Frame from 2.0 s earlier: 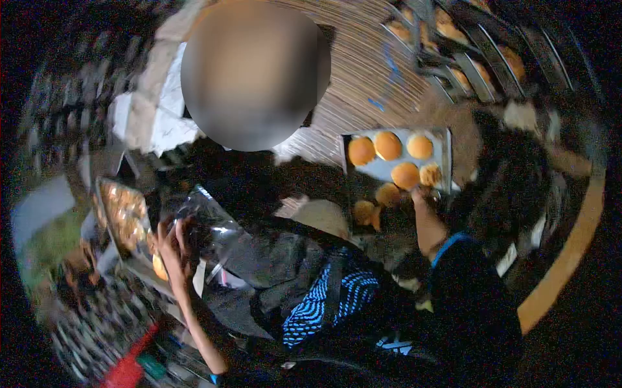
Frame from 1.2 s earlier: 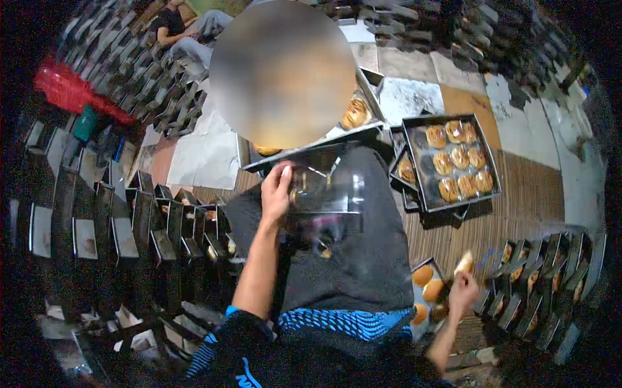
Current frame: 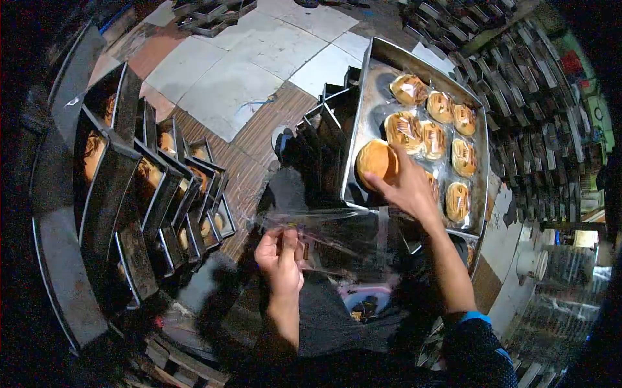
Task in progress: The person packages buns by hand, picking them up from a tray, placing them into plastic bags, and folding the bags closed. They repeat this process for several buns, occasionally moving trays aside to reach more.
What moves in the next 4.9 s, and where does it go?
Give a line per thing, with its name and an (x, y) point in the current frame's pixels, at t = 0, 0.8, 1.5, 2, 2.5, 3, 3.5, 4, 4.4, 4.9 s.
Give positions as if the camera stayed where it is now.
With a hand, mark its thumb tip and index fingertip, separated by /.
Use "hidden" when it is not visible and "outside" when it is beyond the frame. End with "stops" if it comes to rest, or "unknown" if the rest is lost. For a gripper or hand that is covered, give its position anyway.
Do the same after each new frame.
bun with dark toasted bottom: (376, 162) (366, 164) (408, 310) (417, 349) (434, 334) (412, 325) (417, 333) (435, 331) (411, 327) (396, 317)
clear plastic bag: (330, 242) (331, 241) (372, 294) (426, 373) (454, 353) (427, 344) (435, 344) (465, 326) (453, 305) (432, 296)
left hand: (290, 229)/(287, 228) (288, 236)/(288, 231) (353, 284)/(348, 277) outside/(455, 345) (459, 371)/(460, 314) (384, 363)/(424, 313) (399, 352)/(445, 312) (430, 377)/(461, 318) (420, 363)/(437, 309) (400, 354)/(419, 300)
right hand: (369, 176)/(396, 149) (358, 184)/(391, 157) (435, 331)/(423, 305) (425, 371)/(439, 373) (440, 369)/(463, 362) (429, 362)/(448, 362) (431, 364)/(448, 367) (435, 357)/(453, 361) (421, 366)/(434, 357) (416, 350)/(429, 343)

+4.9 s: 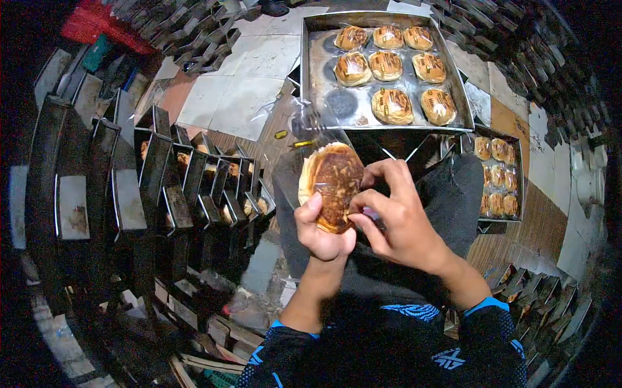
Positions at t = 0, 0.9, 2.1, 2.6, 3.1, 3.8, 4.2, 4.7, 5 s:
bun with dark toasted bottom: (331, 186) (292, 181) (292, 184) (296, 188) (292, 190) (285, 193) (290, 193) (284, 195) (302, 191)
clear plastic bag: (317, 138) (268, 153) (262, 153) (258, 149) (257, 148) (246, 154) (252, 154) (245, 155) (268, 146)
left hand: (306, 198)/(327, 154) (256, 190)/(282, 151) (258, 193)/(282, 152) (267, 198)/(295, 151) (266, 200)/(288, 155) (262, 208)/(280, 155) (265, 207)/(282, 156) (255, 210)/(274, 157) (281, 207)/(298, 153)
right hand: (358, 218)/(362, 202) (369, 215)/(365, 197) (347, 228)/(343, 208) (343, 236)/(334, 222) (354, 216)/(344, 198) (363, 182)/(366, 170) (352, 195)/(349, 183) (362, 192)/(359, 181) (329, 227)/(331, 212)

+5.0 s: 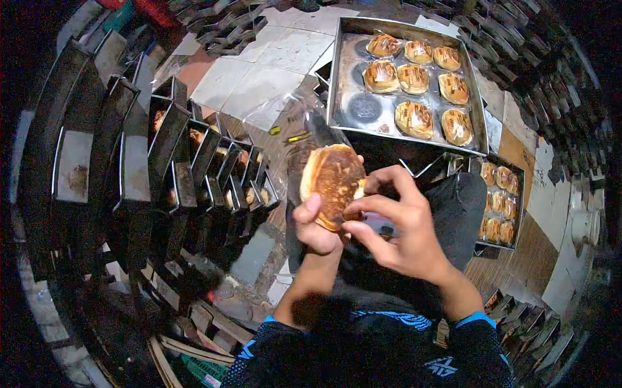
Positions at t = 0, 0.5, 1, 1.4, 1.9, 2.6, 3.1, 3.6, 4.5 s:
bun with dark toasted bottom: (333, 186) (312, 186) (309, 187) (310, 187) (303, 188) (377, 158) (298, 159) (312, 172) (321, 207)
clear plastic bag: (304, 136) (271, 145) (266, 143) (263, 141) (256, 154) (348, 127) (320, 167) (326, 183) (319, 209)
left hand: (309, 199)/(331, 149) (279, 194)/(299, 147) (273, 197)/(296, 147) (281, 208)/(306, 151) (265, 208)/(289, 154) (329, 304)/(314, 175) (260, 185)/(282, 156) (271, 181)/(302, 163) (287, 202)/(282, 200)
right hand: (356, 226)/(361, 212) (382, 207)/(381, 194) (388, 197)/(383, 187) (361, 229)/(366, 216) (383, 221)/(386, 211) (376, 233)/(370, 211) (358, 262)/(331, 252) (352, 231)/(348, 221) (334, 182)/(336, 180)

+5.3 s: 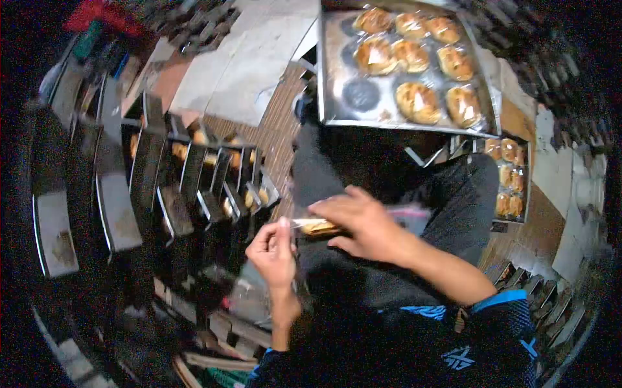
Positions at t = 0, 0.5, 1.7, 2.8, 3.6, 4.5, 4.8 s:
bun with dark toasted bottom: (319, 227) (501, 201) stops
clear plastic bag: (313, 227) (501, 201) stops
metal tray of wrapped buns: (403, 66) (405, 70) (516, 196) (508, 171) stops
metal tray of plain buns: hidden hidden (419, 72) (401, 52) (393, 69) stops
round golden bun: hidden hidden (422, 112) (422, 112) (422, 112) (404, 117) (422, 120)
clear plastic bag: hidden hidden hidden hidden (400, 214) (334, 170) (343, 157)
left hand: (281, 222)/(285, 226) (304, 199)/(303, 198) (333, 195)/(326, 194) (441, 132)/(437, 119) (398, 210)/(395, 204) (296, 164)/(294, 168) (300, 161)/(300, 162)
right hand: (334, 236)/(319, 208) (470, 65)/(488, 56) (512, 226)/(512, 224) (519, 208)/(515, 208) (414, 214)/(416, 208) (387, 99)/(404, 103) (418, 113)/(424, 105)

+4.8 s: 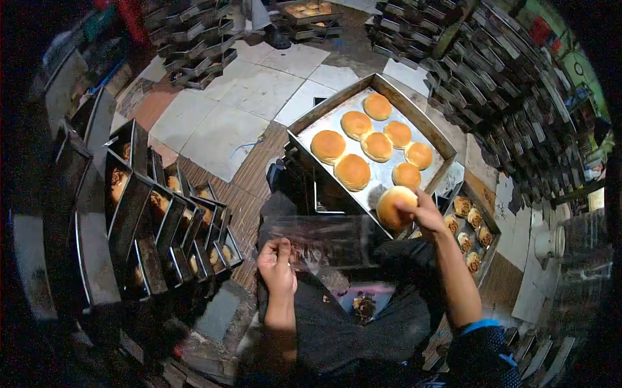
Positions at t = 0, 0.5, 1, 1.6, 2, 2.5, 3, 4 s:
round golden bun: (397, 208) (360, 287) (333, 273) (351, 296) (335, 300) (300, 266) (302, 264) (386, 198)
clear plastic bag: (326, 242) (311, 231) (328, 274) (341, 287) (329, 295) (299, 264) (302, 263) (386, 198)
left hand: (285, 242)/(284, 242) (321, 284)/(329, 231) (302, 295)/(335, 257) (333, 297)/(344, 281) (309, 318)/(303, 306) (277, 286)/(275, 282) (270, 279)/(272, 281) (368, 287)/(367, 280)
right hand: (396, 204)/(400, 194) (374, 330)/(371, 317) (385, 356)/(380, 349) (397, 314)/(403, 307) (385, 304)/(390, 298) (339, 271)/(341, 264) (336, 246)/(342, 258) (409, 245)/(408, 241)

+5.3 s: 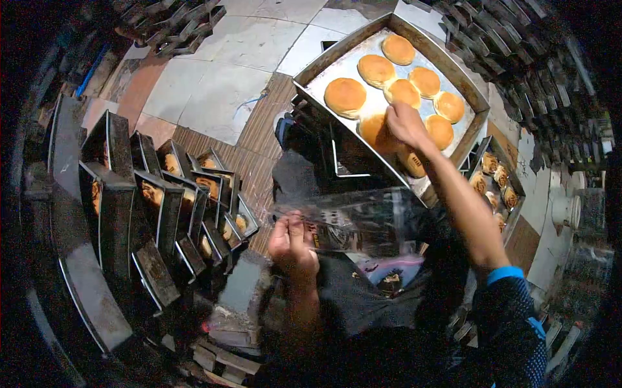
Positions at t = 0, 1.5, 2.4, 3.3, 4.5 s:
round golden bun: (379, 132) (356, 263) (328, 260) (343, 212) (392, 123)
clear plastic bag: (345, 223) (359, 274) (328, 259) (342, 212) (392, 123)
left hand: (293, 215)/(297, 213) (339, 297)/(375, 260) (315, 278)/(310, 278) (281, 259)/(285, 250) (301, 228)/(304, 227)
right hand: (387, 108)/(392, 111) (423, 315)/(429, 301) (353, 265)/(356, 262) (358, 216)/(360, 187) (437, 142)/(449, 125)

